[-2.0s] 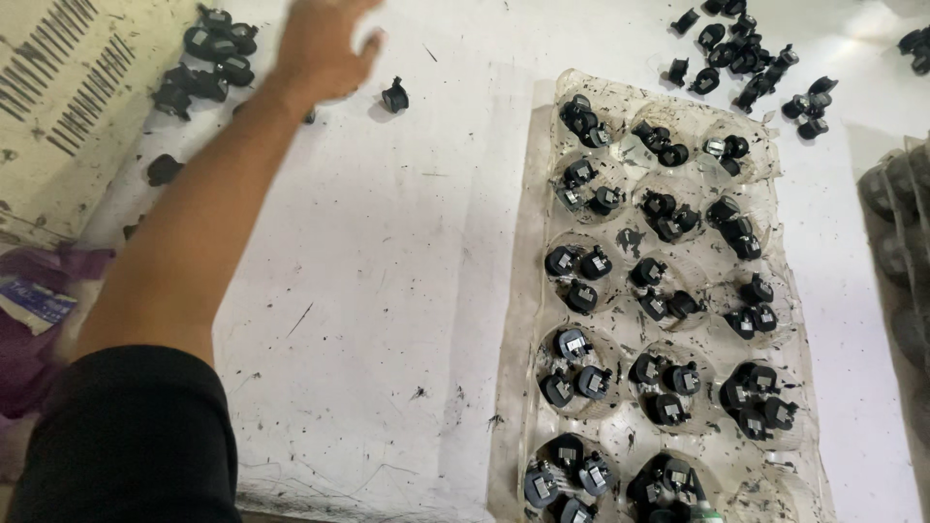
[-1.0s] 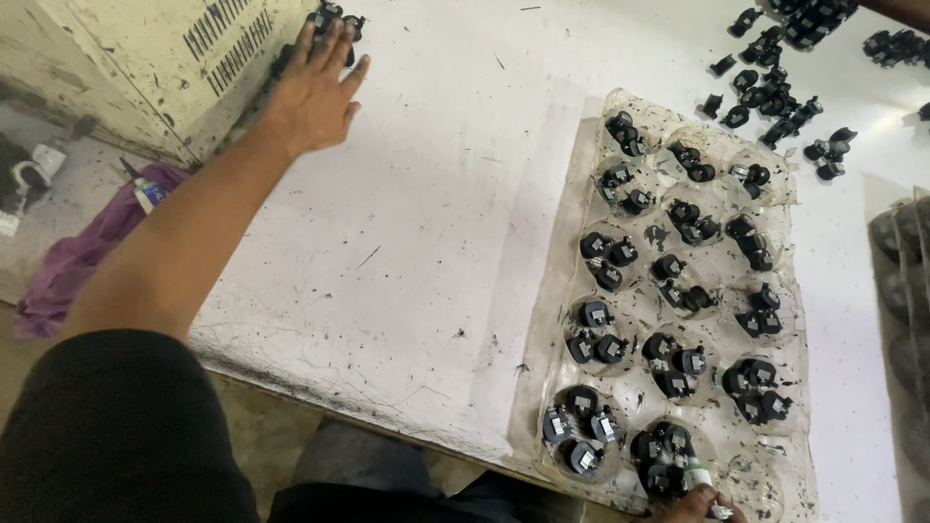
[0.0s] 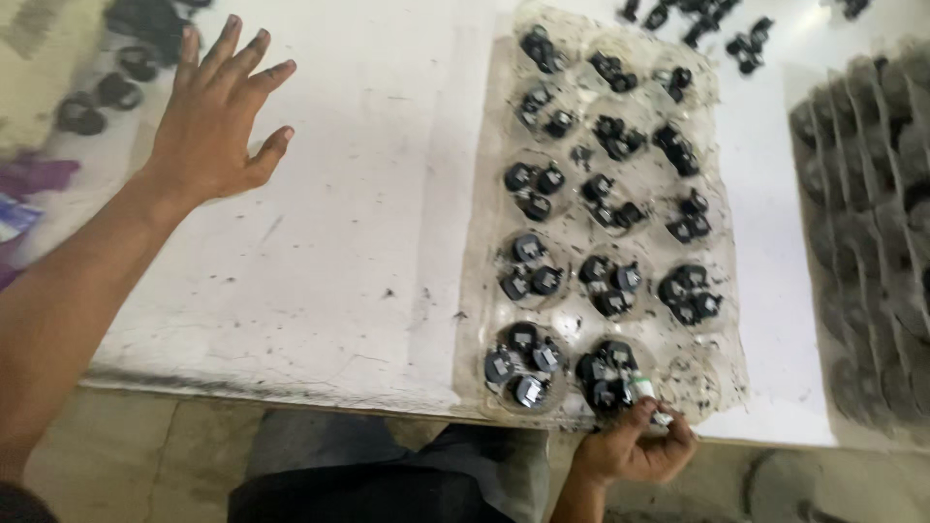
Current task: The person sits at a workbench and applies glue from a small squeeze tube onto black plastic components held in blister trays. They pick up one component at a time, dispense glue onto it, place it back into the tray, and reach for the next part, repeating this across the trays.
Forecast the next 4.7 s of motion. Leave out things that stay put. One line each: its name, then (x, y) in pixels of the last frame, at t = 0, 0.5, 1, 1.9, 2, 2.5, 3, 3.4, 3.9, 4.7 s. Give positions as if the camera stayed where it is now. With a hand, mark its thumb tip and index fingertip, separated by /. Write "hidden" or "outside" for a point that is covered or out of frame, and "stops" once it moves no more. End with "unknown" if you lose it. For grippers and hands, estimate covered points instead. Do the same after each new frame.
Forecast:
small white glue tube: (647, 395) (630, 401) (628, 408) (640, 463) (636, 470) (602, 466) (596, 465) (591, 460) (621, 459) (604, 453)
small black plastic component: (628, 215) (628, 215) (605, 249) (544, 342) (551, 355) (553, 376) (545, 375) (541, 368) (553, 392) (544, 395)
left hand: (289, 132)/(294, 70) (605, 213)/(601, 190) (614, 223)/(621, 205) (539, 371)/(544, 317) (546, 381)/(556, 329) (551, 403)/(564, 346) (540, 404)/(557, 345) (539, 400)/(552, 338) (547, 412)/(560, 360) (524, 396)/(548, 372)
right hand: (652, 401)/(669, 413) (637, 412)/(649, 424) (632, 417)/(639, 429) (625, 454)/(667, 482) (618, 461)/(662, 494) (597, 467)/(626, 497) (589, 457)/(613, 489) (587, 454)/(609, 485) (620, 459)/(644, 483) (605, 446)/(634, 476)

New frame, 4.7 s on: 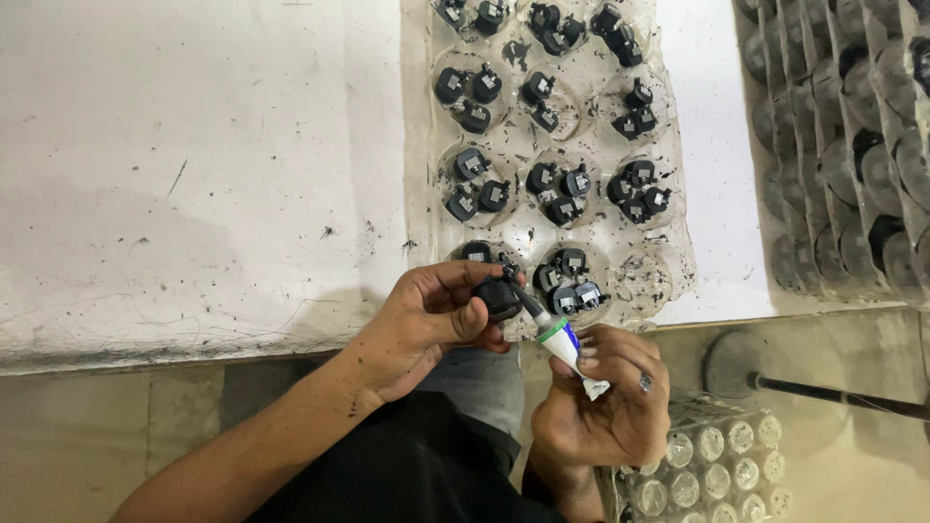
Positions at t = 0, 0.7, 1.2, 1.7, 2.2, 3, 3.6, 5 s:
small white glue tube: (561, 343) (673, 292) (646, 289) (643, 292) (647, 292) (623, 350) (577, 379) (609, 355)
small black plastic component: (497, 298) (560, 123) (573, 118) (565, 119) stops
small black plastic component: (543, 19) (543, 19) (543, 19) (543, 19) (533, 89) (509, 242) (519, 298) (516, 308)
left hand: (480, 304)/(503, 279) (548, 146)/(547, 106) (549, 132)/(549, 106) unknown
right hand: (562, 336)/(590, 358) (674, 302)/(689, 316) (649, 300)/(658, 310) (641, 302)/(653, 314) (637, 304)/(654, 314) (618, 352)/(647, 368) (574, 378)/(600, 397) (623, 370)/(647, 377)

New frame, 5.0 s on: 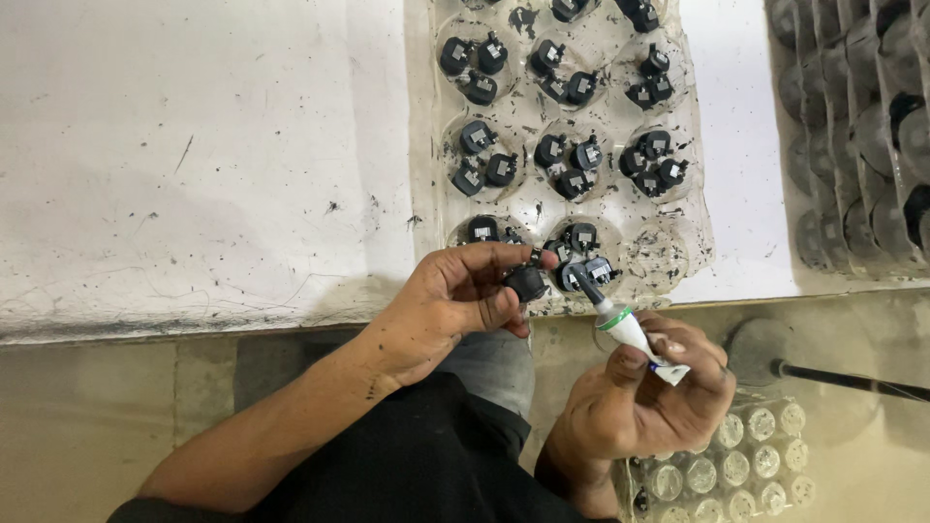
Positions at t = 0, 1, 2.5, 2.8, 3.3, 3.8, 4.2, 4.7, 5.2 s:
small white glue tube: (622, 328) (577, 337) (680, 277) (677, 275) (676, 273) (676, 265) (682, 266) (643, 334) (587, 357)
small black plastic component: (525, 282) (519, 292) outside hidden hidden hidden outside stops
small black plastic component: (564, 9) (564, 9) (564, 9) (564, 9) (561, 62) (557, 126) (553, 186) (515, 257) (526, 277)
left hand: (517, 300)/(539, 256) (510, 304)/(534, 273) outside outside (557, 10)/outside (584, 10)/outside (553, 194)/(565, 159) (524, 290)/(532, 231) (526, 308)/(543, 252)
right hand: (636, 343)/(663, 352) (581, 334)/(599, 360) (696, 291)/(702, 295) (685, 289)/(696, 295) (679, 284)/(691, 292) (671, 275)/(689, 283) (679, 281)/(698, 286) (644, 344)/(669, 349) (589, 358)/(614, 371)

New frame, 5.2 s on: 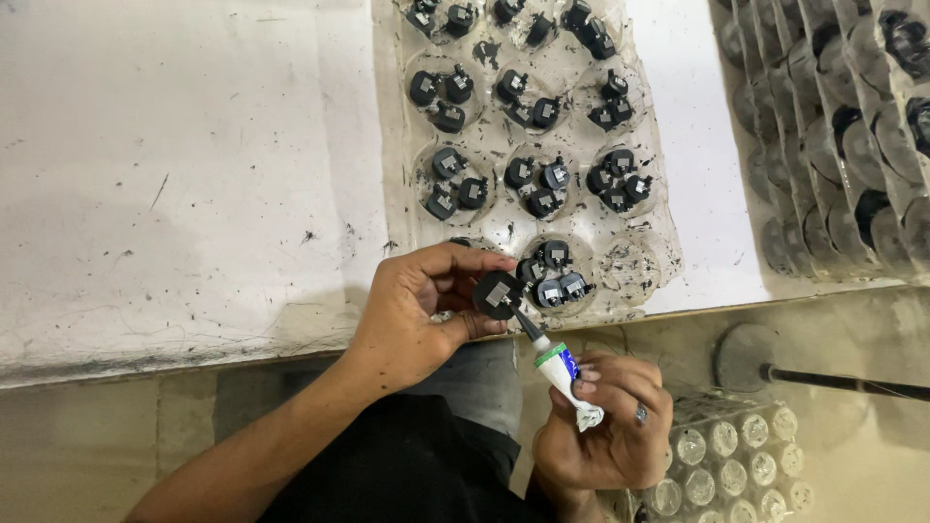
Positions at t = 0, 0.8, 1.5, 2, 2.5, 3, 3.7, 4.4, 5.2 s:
small white glue tube: (559, 369) (555, 375) (580, 355) (599, 324) (550, 351) (541, 352) (613, 348) (630, 281) (615, 283)
small black plastic component: (497, 293) (491, 307) (493, 308) (489, 305) (487, 315) (486, 317) (481, 281) hidden hidden
left hand: (499, 324)/(512, 268) (492, 341)/(503, 283) (494, 337)/(506, 282) (481, 316)/(499, 278) (475, 319)/(508, 297) (473, 317)/(503, 298) (480, 303)/(491, 253) (528, 31)/outside (512, 47)/(481, 4)
right hand: (562, 370)/(585, 381) (568, 376)/(583, 390) (591, 367)/(611, 368) (627, 345)/(630, 328) (553, 351)/(576, 373) (545, 350)/(565, 371) (619, 356)/(639, 366) (635, 291)/(644, 299) (620, 291)/(628, 301)

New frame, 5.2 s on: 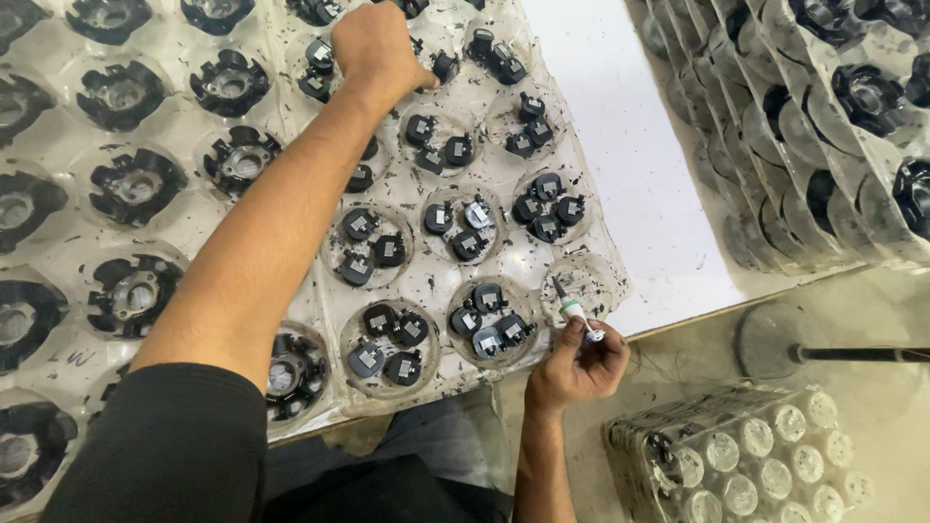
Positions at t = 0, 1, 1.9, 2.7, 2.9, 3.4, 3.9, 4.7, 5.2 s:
small white glue tube: (574, 312) (571, 311) (510, 375) (322, 449) (326, 439) (336, 437) (338, 419) (323, 410) (325, 425)
small black plastic component: (443, 67) hidden (273, 367) (224, 386) (223, 385) (230, 386) (249, 388) (255, 386) (249, 403)
left hand: (432, 86)/(391, 51) (455, 61)/(468, 28) (308, 396)/(270, 324) (263, 407)/(239, 341) (264, 406)/(240, 342) (275, 408)/(257, 344) (291, 404)/(284, 342) (265, 397)/(291, 349) (268, 412)/(296, 356)
right hand: (579, 320)/(591, 329) (575, 320)/(590, 329) (511, 388)/(543, 394) (317, 445)/(342, 465) (328, 435)/(346, 455) (340, 428)/(351, 453) (338, 425)/(371, 430) (318, 420)/(349, 430) (325, 423)/(348, 442)

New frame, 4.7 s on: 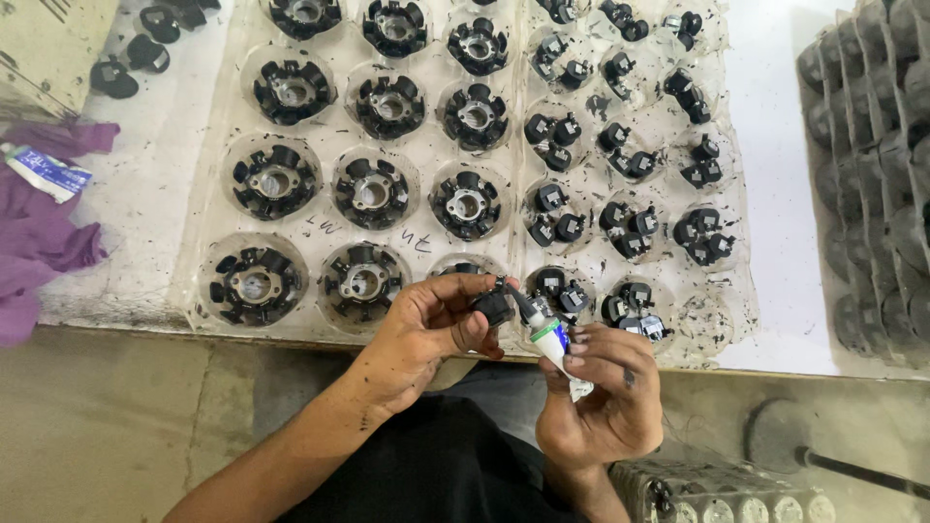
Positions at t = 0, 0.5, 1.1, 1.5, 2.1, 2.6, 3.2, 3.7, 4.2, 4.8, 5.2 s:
small white glue tube: (552, 341) (553, 353) (546, 355) (636, 352) (670, 334) (656, 344) (651, 341) (650, 331) (657, 336) (583, 396) (570, 389)
small black plastic component: (494, 305) (497, 316) (491, 318) (504, 280) (638, 94) (633, 97) (640, 94) stops
small black plastic component: (705, 150) (705, 150) (705, 150) (705, 150) (705, 150) (705, 150) (712, 147) (718, 146) (570, 244) (516, 319) (511, 325)
left hand: (482, 317)/(497, 287) (486, 330)/(505, 294) (474, 323)/(497, 304) (502, 304)/(509, 256) (614, 108)/(628, 81) (605, 103)/(613, 88) (701, 155)/(691, 127) (713, 165)/(728, 116) (568, 278)/(576, 218) (516, 350)/(528, 292) (503, 354)/(524, 299)
right hand: (544, 348)/(576, 363) (548, 352)/(577, 371) (550, 353)/(573, 374) (644, 358)/(665, 376) (668, 344)/(684, 357) (654, 350)/(666, 364) (650, 348)/(662, 362) (648, 337)/(660, 352) (649, 341)/(669, 355) (577, 396)/(606, 416) (570, 389)/(592, 408)

